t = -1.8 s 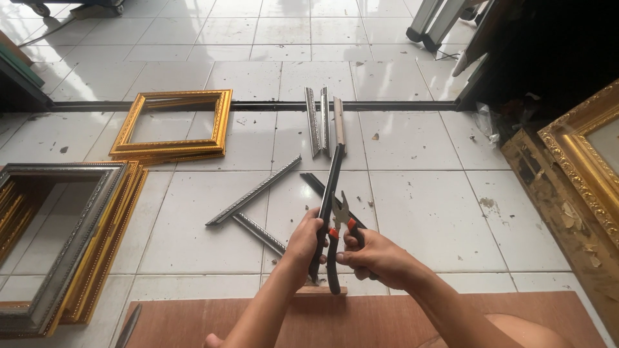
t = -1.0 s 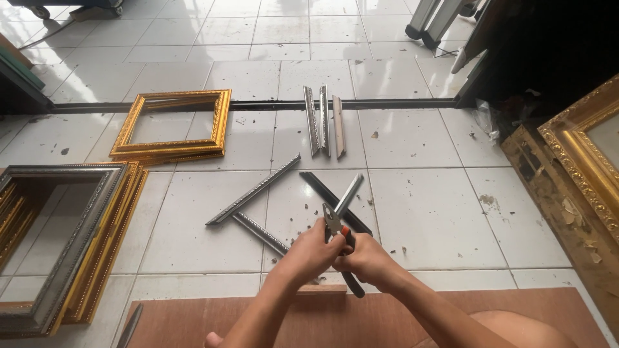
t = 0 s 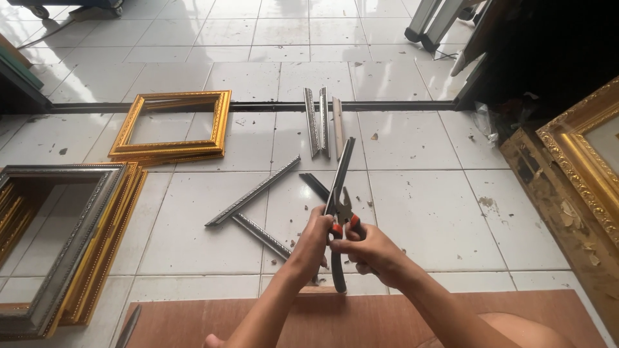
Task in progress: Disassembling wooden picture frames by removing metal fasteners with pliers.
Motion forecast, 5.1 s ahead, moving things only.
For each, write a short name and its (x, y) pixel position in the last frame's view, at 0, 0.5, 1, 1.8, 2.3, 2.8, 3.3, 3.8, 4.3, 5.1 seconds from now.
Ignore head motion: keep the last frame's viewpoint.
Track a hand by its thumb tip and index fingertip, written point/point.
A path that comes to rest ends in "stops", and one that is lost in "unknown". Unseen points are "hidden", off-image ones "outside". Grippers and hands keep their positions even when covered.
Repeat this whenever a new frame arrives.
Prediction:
pliers with black and orange handles: (344, 231) (345, 233) (346, 237) (350, 231) (375, 222) (375, 218) (376, 192) (405, 194) (368, 205) (360, 203)
long gray frame molding strip: (332, 203) (342, 202) (338, 215) (300, 214) (297, 225) (301, 225) (259, 243) (237, 276) stops
short silver and black molding strip: (322, 192) (322, 192) (322, 192) (322, 192) (322, 192) (333, 206) (326, 217) (343, 204) (352, 193) (336, 199)
patterned silver molding strip: (271, 244) (271, 244) (271, 244) (271, 244) (271, 244) (271, 244) (253, 232) (264, 251) stops
left hand: (328, 217)/(339, 215) (335, 223)/(343, 230) (345, 235)/(341, 236) (301, 218)/(305, 213) (307, 231)/(293, 228) (297, 224)/(291, 225) (303, 235)/(305, 195) (330, 228)/(331, 221) (337, 226)/(336, 207) (326, 220)/(327, 215)
right hand: (331, 245)/(359, 239) (327, 250)/(358, 250) (333, 255)/(356, 259) (339, 250)/(339, 234) (376, 240)/(385, 237) (364, 237)/(381, 233) (361, 227)/(370, 211) (379, 198)/(391, 197) (346, 211)/(359, 212) (344, 206)/(357, 219)

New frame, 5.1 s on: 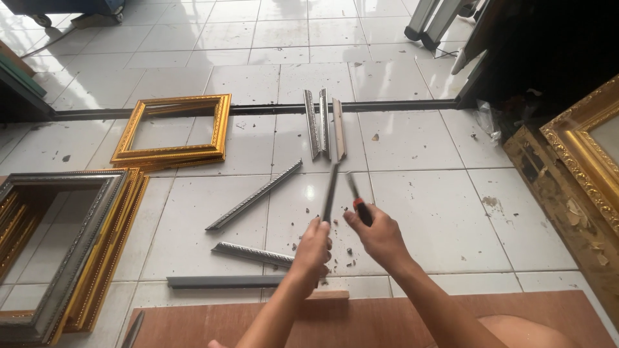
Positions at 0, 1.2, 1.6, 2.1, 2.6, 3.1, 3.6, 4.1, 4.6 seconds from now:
pliers with black and orange handles: (360, 206) (334, 235) (336, 232) (335, 224) (359, 225) (355, 235) stops
short silver and black molding strip: (328, 208) (326, 195) (327, 196) (323, 208) (311, 212) (308, 210) (334, 224) (345, 232) (337, 187)
left hand: (325, 223)/(327, 218) (314, 221)/(330, 212) (316, 222)/(335, 215) (316, 222)/(324, 217) (316, 224)/(314, 209) (316, 219)/(304, 209) (333, 244)/(330, 222) (325, 256)/(339, 236) (282, 218)/(278, 190)
right hand: (343, 209)/(357, 222) (336, 216)/(316, 244) (323, 227)/(328, 240) (320, 234)/(331, 241) (355, 238)/(358, 226) (359, 240)/(360, 228) (356, 205)/(349, 206) (388, 178)/(376, 185) (389, 190)/(376, 193)

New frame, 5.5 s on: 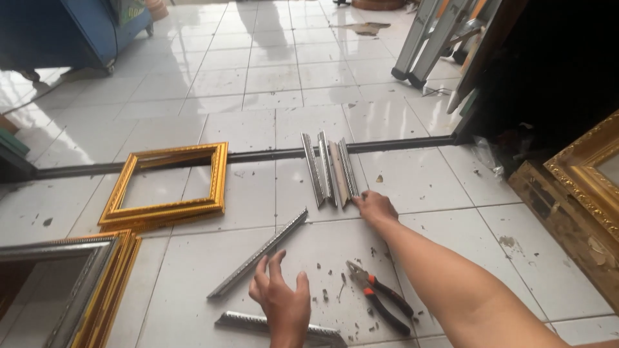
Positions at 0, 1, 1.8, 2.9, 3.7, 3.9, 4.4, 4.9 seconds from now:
pliers with black and orange handles: (376, 293) (377, 294) (361, 288) (360, 293) (363, 299) (357, 305) (363, 300) (362, 303)
short silver and black molding strip: (349, 170) (360, 183) stops
long patterned silver molding strip: (259, 254) (296, 302) (335, 326) (327, 302) (325, 272) (326, 280) (331, 271) (332, 271)
left hand: (300, 276)/(285, 253) (311, 285)/(308, 274) (371, 305)/(361, 302) (318, 277)/(325, 276) (331, 287)/(316, 254) (333, 293)/(317, 258) (332, 287)/(328, 259) (332, 288)/(329, 258)
right hand: (352, 196)/(363, 196) (370, 292)/(363, 279) (358, 318)/(359, 304) (375, 307)/(367, 323) (377, 297)/(392, 317) (374, 312)/(369, 320) (373, 325)/(354, 303) (366, 332)/(388, 322)

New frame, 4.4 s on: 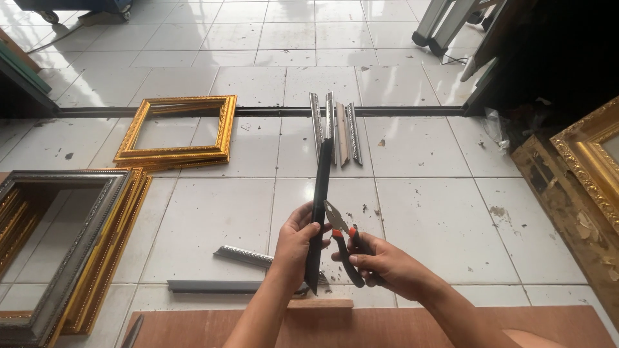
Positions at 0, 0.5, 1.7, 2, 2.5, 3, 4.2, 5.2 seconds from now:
pliers with black and orange handles: (345, 241) (345, 243) (351, 237) (357, 233) (352, 244) (350, 241) (350, 231) (365, 236)
long patterned silver molding strip: (319, 214) (319, 213) (337, 216) (330, 216) (340, 218) (336, 215) (334, 226) (266, 216)
left hand: (318, 226)/(317, 203) (317, 227)/(318, 202) (330, 231)/(331, 208) (325, 228)/(322, 207) (333, 234)/(333, 212) (330, 229)/(331, 209) (336, 235)/(329, 215) (281, 211)/(263, 217)
right hand: (349, 258)/(336, 242) (342, 264)/(364, 259) (351, 259)/(357, 253) (356, 259)/(367, 252) (345, 261)/(359, 252) (349, 251)/(336, 250) (356, 254)/(357, 242) (367, 248)/(372, 243)

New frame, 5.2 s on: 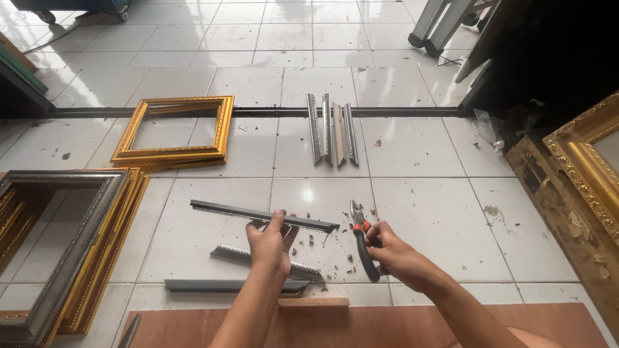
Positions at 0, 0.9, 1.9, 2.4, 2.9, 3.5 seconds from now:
pliers with black and orange handles: (363, 236) (359, 243) (375, 227) (370, 223) (372, 225) (364, 238)
long patterned silver molding strip: (264, 216) (302, 241) (301, 226) (309, 231) (310, 233) (308, 237)
left hand: (279, 211)/(261, 217) (305, 241)/(306, 231) (303, 235)/(292, 240) (315, 236)/(304, 243) (319, 237)/(307, 244) (312, 239)/(299, 253)
right hand: (364, 247)/(370, 243) (353, 262)/(347, 244) (373, 236)/(365, 231) (369, 226)/(364, 226) (369, 223)/(365, 232) (364, 230)/(358, 239)

